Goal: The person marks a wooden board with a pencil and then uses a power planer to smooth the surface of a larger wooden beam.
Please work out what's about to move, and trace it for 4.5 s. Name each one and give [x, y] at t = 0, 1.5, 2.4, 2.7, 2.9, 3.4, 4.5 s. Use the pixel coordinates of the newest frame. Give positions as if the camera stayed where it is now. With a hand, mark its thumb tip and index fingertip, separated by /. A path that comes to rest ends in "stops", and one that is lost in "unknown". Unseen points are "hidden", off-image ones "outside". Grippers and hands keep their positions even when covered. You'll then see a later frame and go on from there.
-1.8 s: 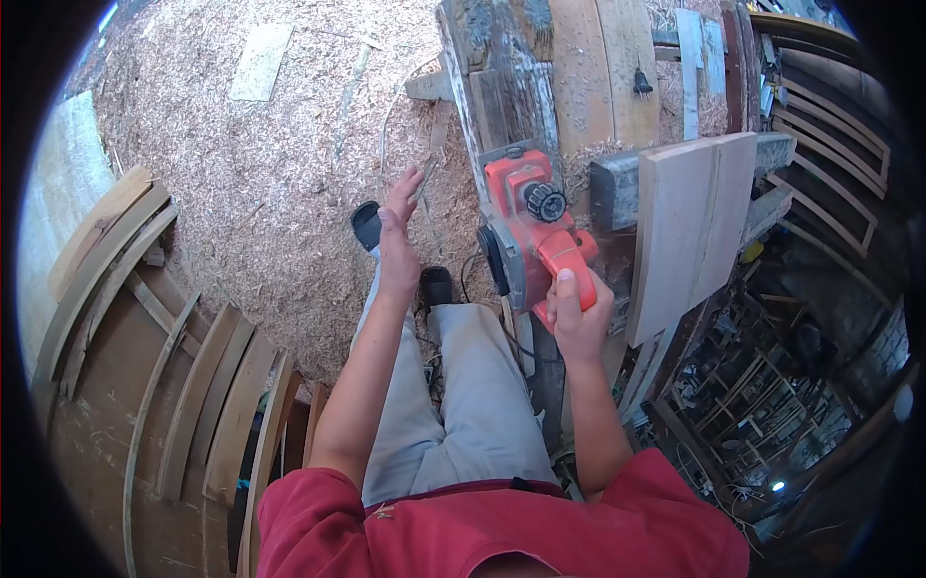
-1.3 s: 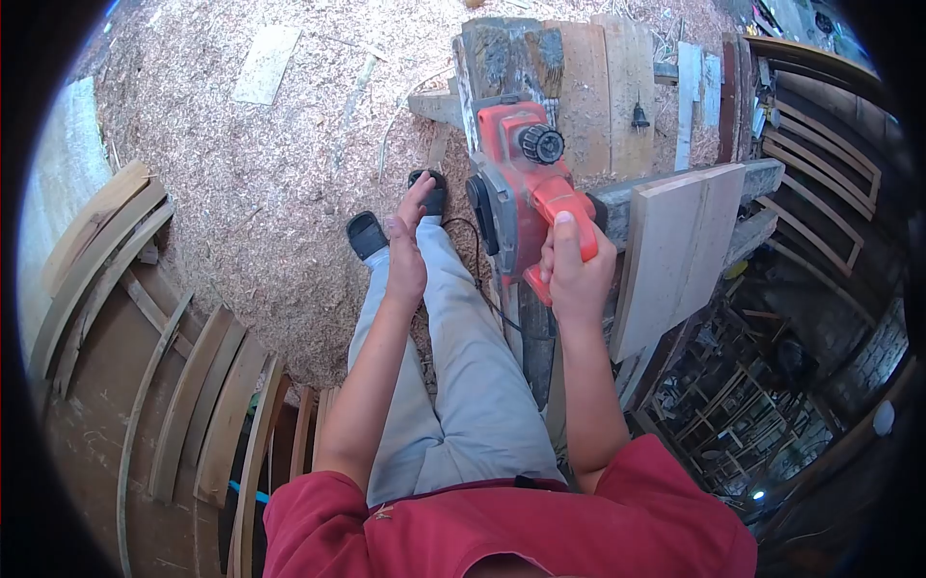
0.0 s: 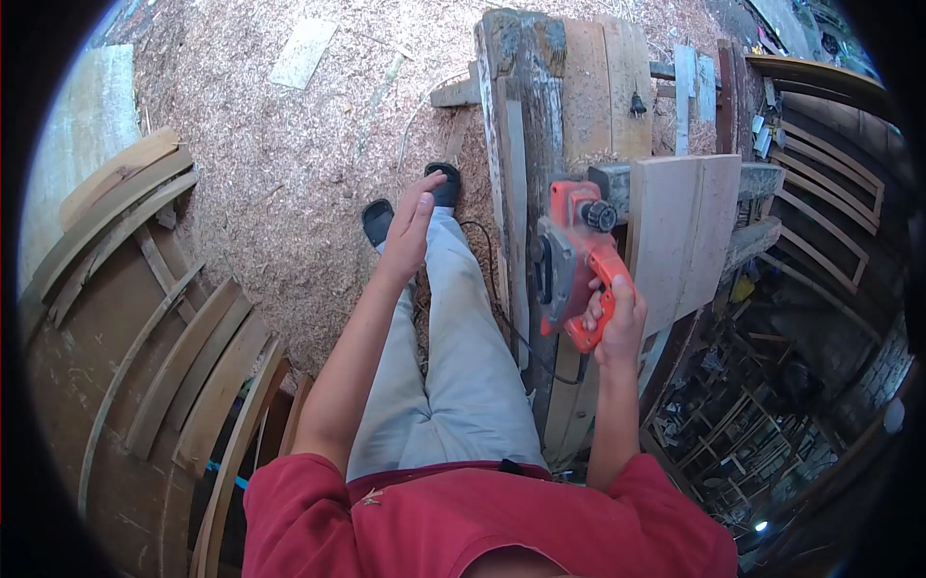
orange electric planer: [582, 257] [538, 415] [534, 406] [533, 401] [532, 399] [532, 378] [535, 230]
left hand: [426, 194]/[442, 179] [459, 331]/[465, 314] [481, 366]/[508, 342] [479, 366]/[510, 346] [480, 361]/[512, 347] [438, 332]/[447, 295] unknown
right hand: [618, 276]/[596, 283] [552, 436]/[544, 438] [551, 430]/[544, 428] [548, 424]/[541, 428] [546, 422]/[539, 427] [544, 405]/[537, 410] [555, 277]/[548, 275]

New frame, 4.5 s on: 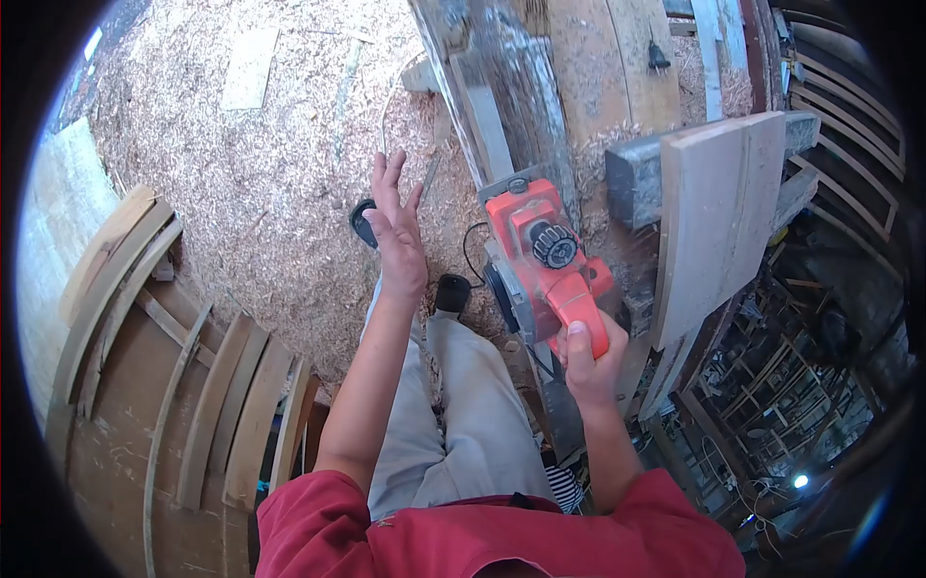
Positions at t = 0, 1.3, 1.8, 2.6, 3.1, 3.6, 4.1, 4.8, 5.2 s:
orange electric planer: [540, 260] [498, 116] [490, 81] [582, 97] [598, 302] [591, 373] [581, 417] [563, 420] [558, 412]
right hand: [569, 325]/[560, 317] [549, 166]/[533, 180] [542, 116]/[525, 142] [694, 117]/[634, 131] [650, 335]/[622, 333] [626, 403]/[603, 399] [608, 441]/[594, 432] [583, 444]/[575, 443] [577, 435]/[569, 438]

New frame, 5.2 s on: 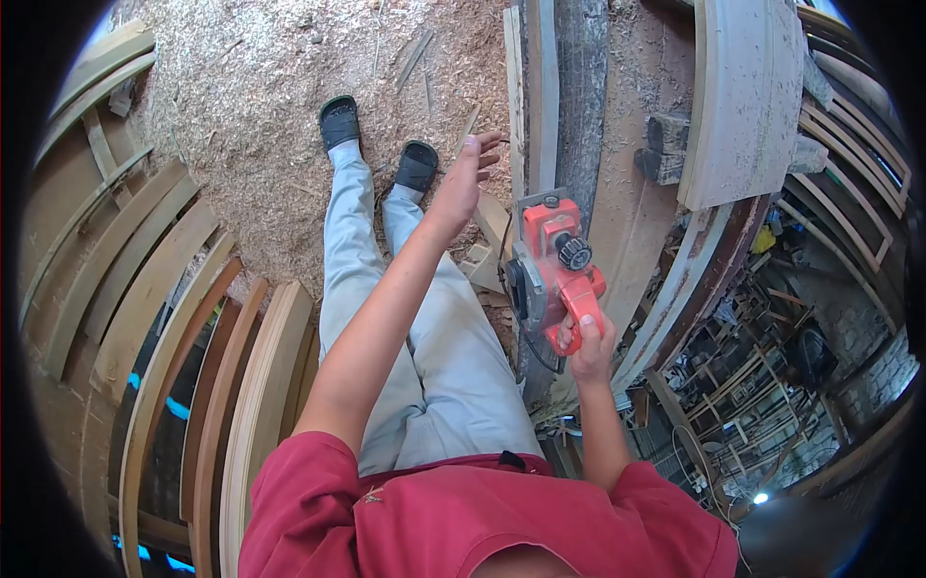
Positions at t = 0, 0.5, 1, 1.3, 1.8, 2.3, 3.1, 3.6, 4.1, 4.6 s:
orange electric planer: [556, 272] [568, 212] [582, 91] outside outside hidden hidden [638, 107] [576, 302] [567, 269]
left hand: [470, 135]/[499, 136] [422, 51]/[461, 59] outside outside unknown
right hand: [585, 313]/[569, 325] [595, 263]/[578, 271] [617, 144]/[597, 153] [627, 41]/[612, 62] outside unknown

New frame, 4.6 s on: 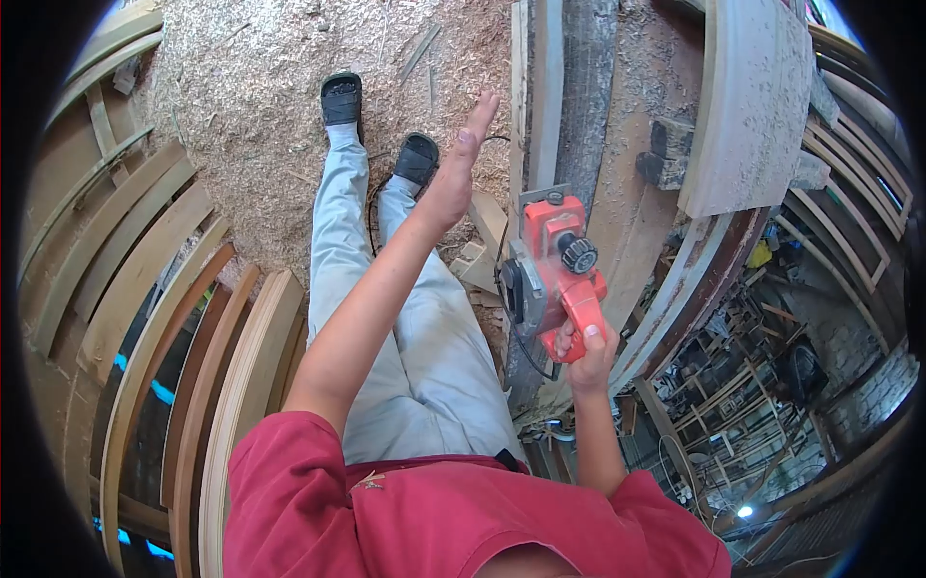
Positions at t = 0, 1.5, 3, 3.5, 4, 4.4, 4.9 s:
orange electric planer: [560, 272] outside hidden outside [637, 243] [631, 268] [629, 274]
long narrow wooden beam: [547, 79] [547, 79] [547, 79] [547, 79] [547, 79] [558, 13] outside
right hand: [591, 323]/[569, 327] [642, 31]/[626, 57] unknown

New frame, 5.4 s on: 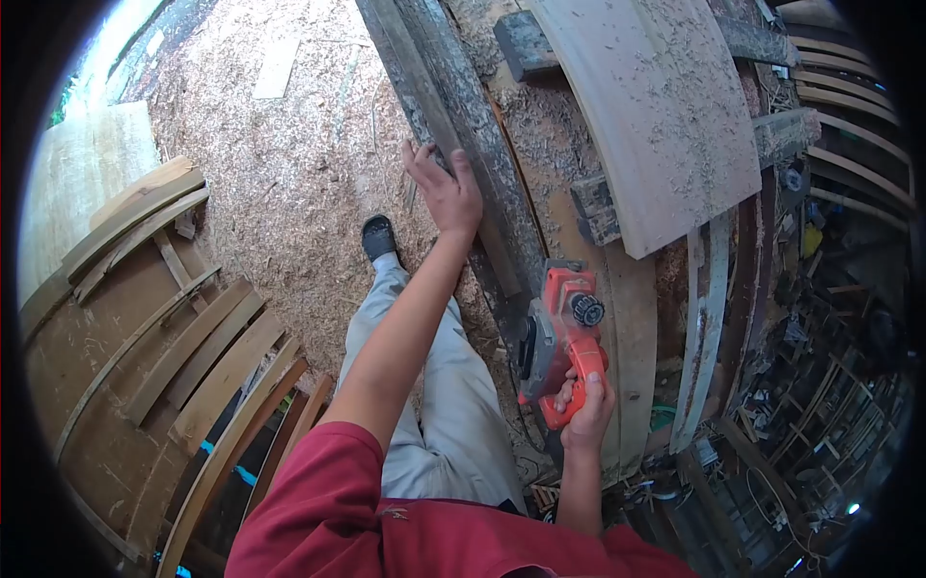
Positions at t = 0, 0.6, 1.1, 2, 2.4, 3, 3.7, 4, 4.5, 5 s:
orange electric planer: [566, 335] [566, 350] [563, 351] [545, 343] [541, 344] [542, 345] [538, 343] [537, 342] [527, 352] [519, 357]
left hand: [462, 151]/[432, 144] [484, 152]/[416, 137] [467, 142]/[436, 147] [442, 152]/[405, 125] [441, 152]/[406, 126] [441, 152]/[404, 125] [441, 152]/[403, 126] [440, 152]/[404, 126] [443, 151]/[405, 126] [425, 148]/[409, 126]
right hand: [594, 371]/[572, 372] [589, 383]/[568, 384] [584, 385]/[565, 385] [570, 377]/[552, 379] [567, 377]/[549, 378] [567, 379]/[550, 379] [563, 375]/[547, 377] [562, 376]/[546, 377] [548, 397]/[535, 391] [539, 397]/[532, 405]

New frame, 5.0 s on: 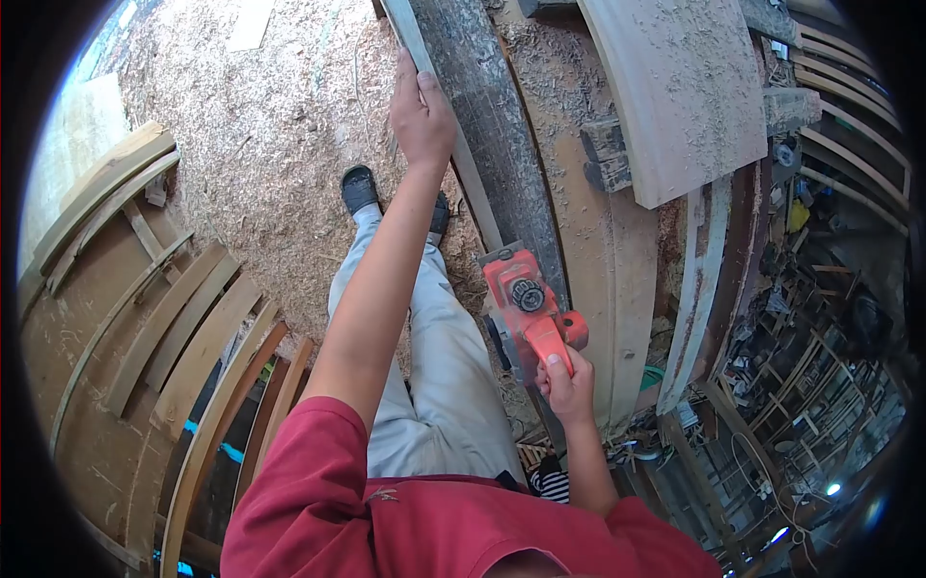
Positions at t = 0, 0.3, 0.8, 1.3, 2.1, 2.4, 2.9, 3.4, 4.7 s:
orange electric planer: [527, 309] [524, 298] [517, 289] [509, 258] [468, 129] [439, 51] outside outside outside
long narrow wooden beam: [430, 75] [438, 95] [440, 106] [430, 103] [424, 40] stops
left hand: [426, 75]/[406, 54] [425, 72]/[403, 46] [426, 71]/[401, 40] [425, 68]/[394, 29] outside outside outside [363, 56]/[379, 9] [391, 43]/[377, 30]
right hand: [550, 354]/[541, 363] [550, 340]/[539, 351] [541, 334]/[534, 343] [534, 305]/[526, 307] [495, 170]/[488, 183] [460, 71]/[455, 97] outside outside outside

